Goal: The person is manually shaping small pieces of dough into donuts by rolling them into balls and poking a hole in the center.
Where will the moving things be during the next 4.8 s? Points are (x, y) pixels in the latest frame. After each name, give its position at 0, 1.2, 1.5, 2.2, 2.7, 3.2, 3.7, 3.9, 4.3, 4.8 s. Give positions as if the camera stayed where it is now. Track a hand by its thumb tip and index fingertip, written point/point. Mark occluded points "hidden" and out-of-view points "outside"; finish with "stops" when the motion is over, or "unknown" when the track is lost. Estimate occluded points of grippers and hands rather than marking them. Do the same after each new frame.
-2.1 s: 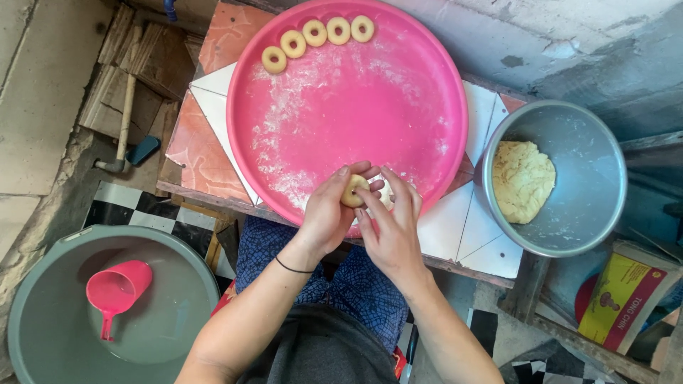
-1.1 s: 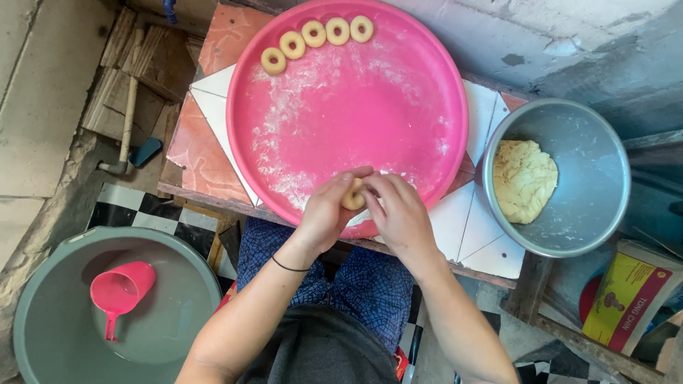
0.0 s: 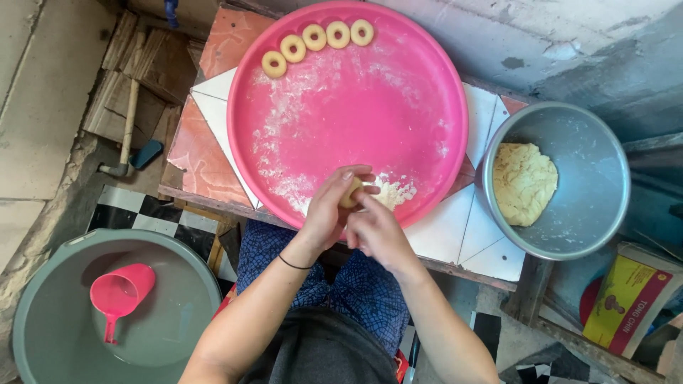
raw dough ring: (351, 192) (354, 195) (355, 196) (354, 198) (362, 189) (362, 198) (363, 203) (360, 201) (359, 208) (359, 201)
left hand: (350, 174)/(366, 173) (351, 169)/(364, 185) (356, 172)/(367, 188) (339, 169)/(371, 168) (351, 177)/(366, 192) (348, 178)/(365, 204) (345, 178)/(367, 207) (342, 180)/(363, 206) (347, 182)/(371, 206) (345, 178)/(364, 204)
right hand: (352, 220)/(343, 188) (357, 224)/(342, 186) (350, 228)/(346, 215) (357, 195)/(363, 178) (370, 188)/(367, 168) (377, 189)/(368, 171) (373, 196)/(369, 173) (369, 199)/(369, 173) stops

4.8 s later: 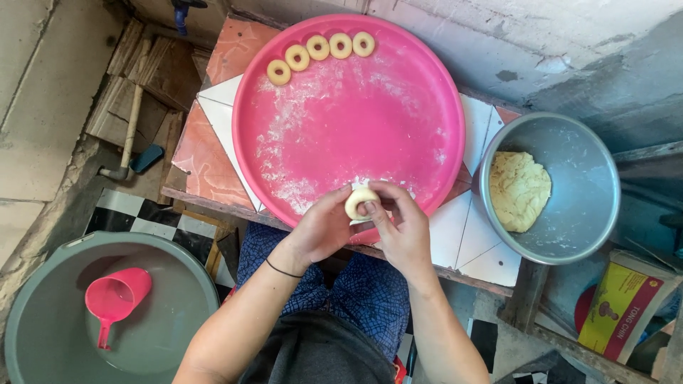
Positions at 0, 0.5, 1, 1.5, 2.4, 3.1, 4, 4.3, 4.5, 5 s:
left hand: (349, 182)/(367, 207) (349, 182)/(366, 204) (350, 179)/(368, 200) (347, 178)/(366, 206) (336, 182)/(372, 205) (350, 182)/(369, 211) (344, 173)/(367, 173) (350, 175)/(366, 182) (354, 180)/(372, 177) (347, 173)/(364, 186)
right hand: (370, 201)/(369, 181) (374, 199)/(371, 178) (371, 200)/(366, 179) (373, 200)/(367, 180) (375, 202)/(370, 181) (373, 202)/(369, 186) (376, 198)/(371, 185) (356, 227)/(348, 202) (357, 217)/(351, 196) (344, 220)/(348, 203)

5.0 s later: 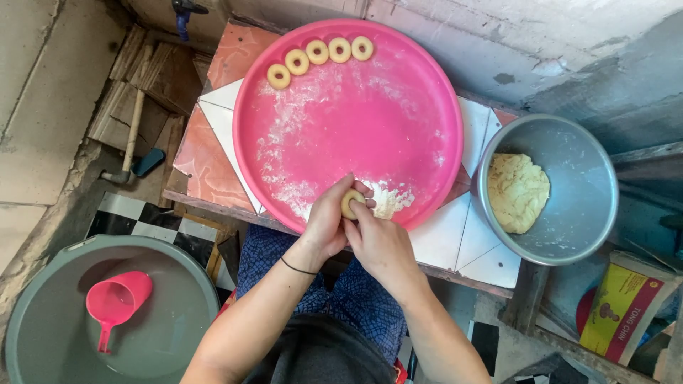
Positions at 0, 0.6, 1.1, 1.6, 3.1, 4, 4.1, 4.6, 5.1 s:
raw dough ring: (353, 204) (336, 196) (366, 200) (363, 203) (347, 200) (353, 203) (355, 202) (358, 202) (386, 160)
left hand: (346, 175)/(363, 188) (330, 167)/(340, 180) (352, 190)/(374, 174) (357, 196)/(362, 180) (342, 176)/(359, 173) (347, 175)/(376, 183) (351, 178)/(378, 179) (355, 188)/(367, 172) (339, 164)/(346, 151)
right hand: (344, 222)/(347, 205) (367, 214)/(360, 210) (363, 208)/(368, 201) (374, 195)/(371, 180) (364, 219)/(368, 194) (347, 221)/(354, 206) (346, 218)/(358, 204) (356, 214)/(368, 198) (380, 169)/(393, 152)

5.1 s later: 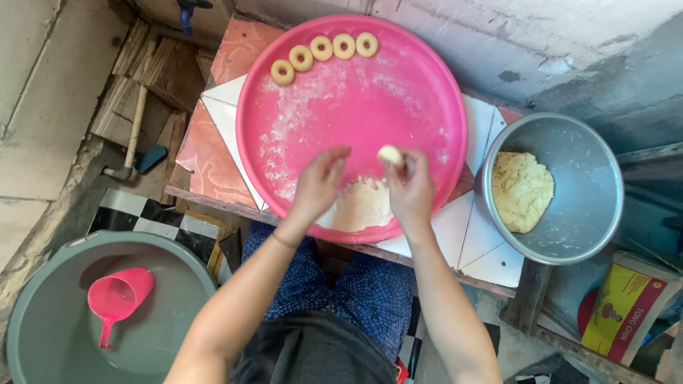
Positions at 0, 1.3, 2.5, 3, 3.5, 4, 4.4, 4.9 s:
raw dough ring: (391, 157) (381, 129) (364, 138) (352, 168) (354, 176) (349, 174) (349, 175) (362, 162)
left hand: (343, 160)/(351, 148) (334, 136)/(336, 122) (333, 129)/(345, 121) (344, 150)/(366, 142) (346, 155)/(364, 158) (346, 151)/(359, 157) (343, 150)/(355, 154) (360, 152)/(375, 144)
right hand: (385, 166)/(398, 149) (369, 142)/(374, 122) (358, 152)/(367, 137) (352, 193)/(350, 172) (348, 201)/(347, 172) (379, 197)/(368, 171) (379, 198)/(371, 179) (360, 169)/(355, 173)

